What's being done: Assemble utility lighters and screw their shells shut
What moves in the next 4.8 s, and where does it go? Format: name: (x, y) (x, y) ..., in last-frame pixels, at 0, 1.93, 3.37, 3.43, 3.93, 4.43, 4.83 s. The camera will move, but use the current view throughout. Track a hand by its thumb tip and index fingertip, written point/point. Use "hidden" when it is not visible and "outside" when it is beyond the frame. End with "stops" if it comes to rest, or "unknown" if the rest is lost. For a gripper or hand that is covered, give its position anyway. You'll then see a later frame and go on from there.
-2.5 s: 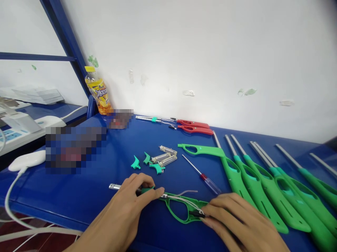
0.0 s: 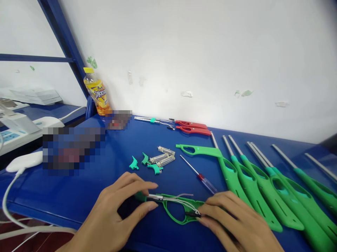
metal nozzle tube with teal collar and wires: (142, 196) (142, 197) (143, 198) (144, 198) (145, 192) (145, 191) (147, 190)
teal plastic trigger: (155, 168) (154, 174) (184, 210) (185, 210) (183, 208) (184, 208) (187, 206)
left hand: (150, 195)/(157, 188) (143, 170)/(158, 172) (166, 204)/(174, 213) (168, 205)/(171, 215) (163, 200)/(173, 212) (159, 204)/(177, 211) (156, 202)/(185, 205)

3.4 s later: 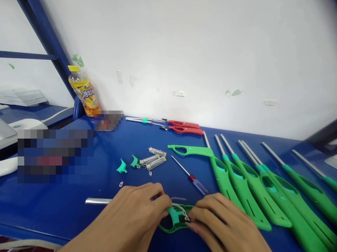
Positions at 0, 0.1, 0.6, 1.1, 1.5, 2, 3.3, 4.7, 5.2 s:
green lighter shell half: (184, 218) (184, 218) (182, 214) (183, 213) (185, 212) (183, 212) (185, 209) stops
metal nozzle tube with teal collar and wires: (132, 204) (132, 204) (133, 198) (133, 197) (135, 195) (135, 194) hidden (139, 194) (137, 195)
teal plastic trigger: (173, 215) (174, 215) (172, 213) (173, 213) (175, 211) (174, 211) (176, 207) stops
left hand: (155, 209)/(163, 219) (157, 210)/(160, 221) (152, 205)/(162, 218) (148, 210)/(166, 216) (144, 208)/(174, 209) (160, 209)/(169, 218) unknown
right hand: (193, 218)/(188, 218) (192, 218)/(188, 219) (190, 217)/(186, 217) (192, 216)/(185, 217) (192, 215)/(186, 218) (191, 218)/(185, 217) (195, 214)/(186, 209) stops

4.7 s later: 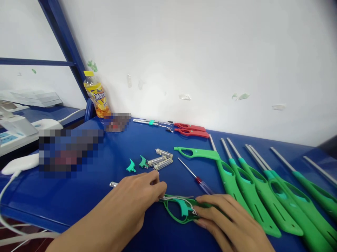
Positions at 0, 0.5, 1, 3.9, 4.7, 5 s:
left hand: (141, 194)/(158, 204) (124, 207)/(168, 188) (127, 205)/(170, 189) (131, 205)/(168, 191) (129, 205)/(164, 195) (125, 210)/(162, 194)

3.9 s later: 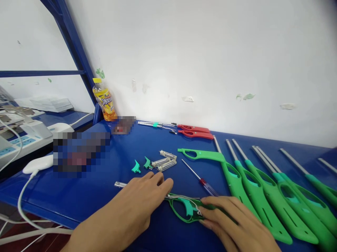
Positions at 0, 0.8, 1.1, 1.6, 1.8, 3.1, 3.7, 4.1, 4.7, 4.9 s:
left hand: (136, 204)/(172, 192) (135, 205)/(168, 196) (131, 209)/(167, 195) (131, 208)/(169, 196) (132, 205)/(169, 197) (166, 198)/(180, 208) (166, 182)/(172, 185) (132, 163)/(138, 168) (151, 177)/(157, 179) (155, 175)/(163, 176)

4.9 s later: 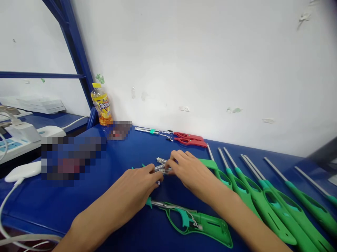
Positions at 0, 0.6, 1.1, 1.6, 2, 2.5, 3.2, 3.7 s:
small metal valve lever: (158, 183) (160, 186) (159, 167) (161, 163) (156, 160) (161, 164) (163, 166) (162, 170)
clear fuel reservoir: (166, 171) (170, 164) (170, 164) (171, 164) (170, 164) (170, 166) (171, 166) (171, 170)
left hand: (153, 182)/(160, 184) (155, 182)/(158, 187) (153, 169)/(155, 175) (155, 164)/(161, 168) (151, 160)/(157, 161) (157, 165)/(163, 160) (162, 165)/(166, 161) (166, 168)/(151, 176)
right hand: (177, 169)/(170, 168) (179, 164)/(169, 163) (177, 165)/(169, 165) (171, 166)/(168, 165) (168, 166)/(167, 162) (168, 165)/(169, 165) (170, 163)/(172, 167) (175, 167)/(169, 172)

